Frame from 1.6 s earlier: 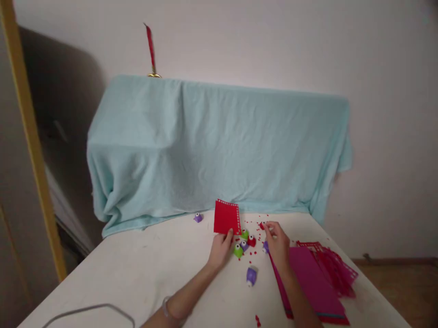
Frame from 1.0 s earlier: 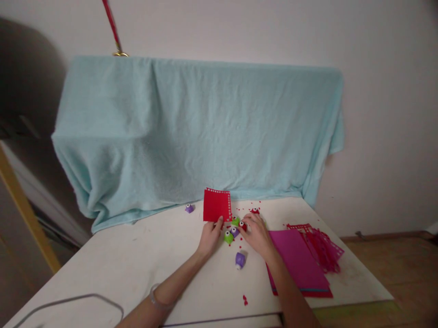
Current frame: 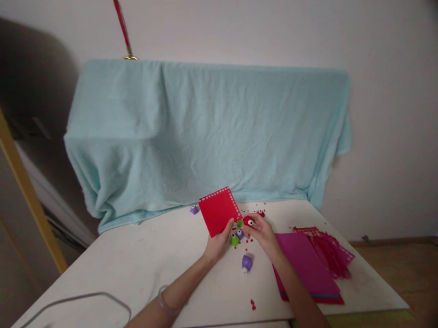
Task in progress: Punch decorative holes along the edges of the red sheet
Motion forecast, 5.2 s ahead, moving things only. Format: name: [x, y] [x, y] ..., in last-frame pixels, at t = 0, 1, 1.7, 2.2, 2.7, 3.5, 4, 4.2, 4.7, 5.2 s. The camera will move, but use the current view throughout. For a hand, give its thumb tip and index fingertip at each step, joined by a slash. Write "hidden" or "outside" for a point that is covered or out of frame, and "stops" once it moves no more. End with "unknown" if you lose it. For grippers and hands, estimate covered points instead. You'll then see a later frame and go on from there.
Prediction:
red paper sheet with punched edges: [223, 209] [222, 215] [226, 216] [227, 214] [228, 215] [229, 216] [229, 216] stops
red frog-shaped craft punch: [249, 221] [241, 227] [241, 229] [240, 227] [241, 227] [242, 228] [243, 227] [244, 227] hidden hidden
right hand: [244, 227]/[247, 219] [240, 234]/[241, 227] [239, 232]/[239, 225] [237, 231]/[239, 226] [237, 231]/[237, 227] [239, 230]/[241, 229] [240, 228]/[241, 231] [241, 227]/[244, 231] [238, 228]/[237, 225] [236, 227]/[237, 226]

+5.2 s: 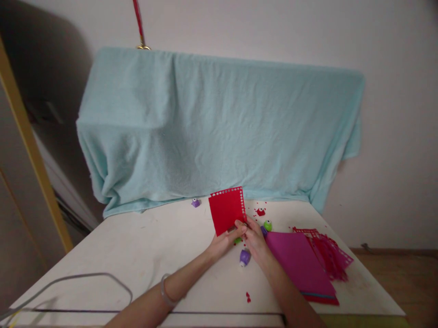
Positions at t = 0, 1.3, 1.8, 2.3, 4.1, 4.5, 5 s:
red paper sheet with punched edges: [227, 210] hidden [221, 206] [218, 204] hidden [220, 202] [229, 204]

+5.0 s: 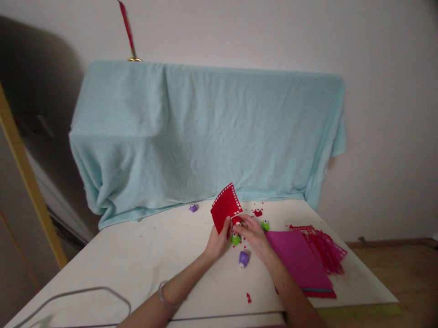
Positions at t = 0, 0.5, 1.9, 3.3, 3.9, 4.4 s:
red paper sheet with punched edges: [226, 207] [222, 205] [228, 204] [230, 206] [232, 206] [235, 208]
red frog-shaped craft punch: [237, 221] [237, 223] [250, 214] [240, 219] stops
right hand: [236, 227]/[237, 218] [235, 227]/[236, 219] [253, 214]/[251, 211] [238, 225]/[240, 216] stops

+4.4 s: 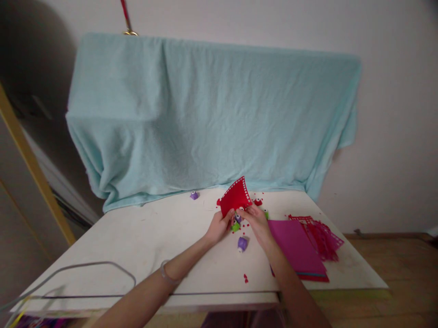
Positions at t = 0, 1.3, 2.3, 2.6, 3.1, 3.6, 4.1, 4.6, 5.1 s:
red paper sheet with punched edges: [235, 197] [236, 198] [238, 198] [239, 199] [241, 200] [242, 201] [242, 201] [244, 200] [236, 196]
left hand: [233, 210]/[232, 222] [233, 210]/[232, 223] [233, 211]/[232, 222] [233, 212]/[231, 222] [233, 213]/[232, 222] [233, 215]/[233, 222] [233, 216]/[234, 221] [233, 217]/[233, 223] [239, 216]/[238, 217]
right hand: [239, 211]/[241, 204] [239, 211]/[241, 204] [239, 211]/[241, 204] [239, 211]/[241, 203] [239, 213]/[241, 207] [241, 210]/[241, 208] [240, 211]/[240, 208] [240, 210]/[243, 213] [242, 208]/[247, 215]

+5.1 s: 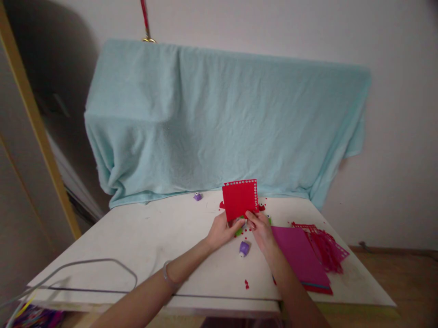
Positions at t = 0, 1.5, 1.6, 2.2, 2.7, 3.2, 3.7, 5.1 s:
red paper sheet with punched edges: [240, 200] hidden [231, 202] [233, 200] [233, 200] [231, 200] [222, 197] [229, 201]
right hand: [246, 213]/[251, 219] [237, 216]/[237, 218] [237, 216]/[237, 219] [235, 217]/[235, 218] [237, 216]/[237, 215] [238, 215]/[238, 214] [248, 208]/[247, 211] [235, 221]/[234, 218]

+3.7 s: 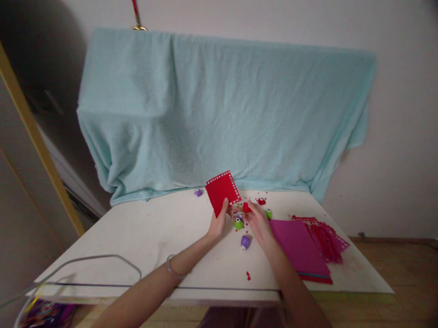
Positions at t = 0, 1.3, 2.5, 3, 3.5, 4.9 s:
red paper sheet with punched edges: [222, 192] [229, 196] [231, 198] [227, 190] [230, 191] [232, 192]
red frog-shaped craft punch: [246, 208] [236, 217] [245, 208] [241, 209] stops
left hand: [227, 200]/[238, 210] [231, 201]/[236, 205] [235, 206]/[235, 218] [231, 203]/[234, 215] [235, 205]/[236, 216] [235, 205]/[235, 215]
right hand: [249, 203]/[247, 205] [235, 215]/[235, 212] [245, 205]/[244, 205] [239, 210]/[239, 208] stops

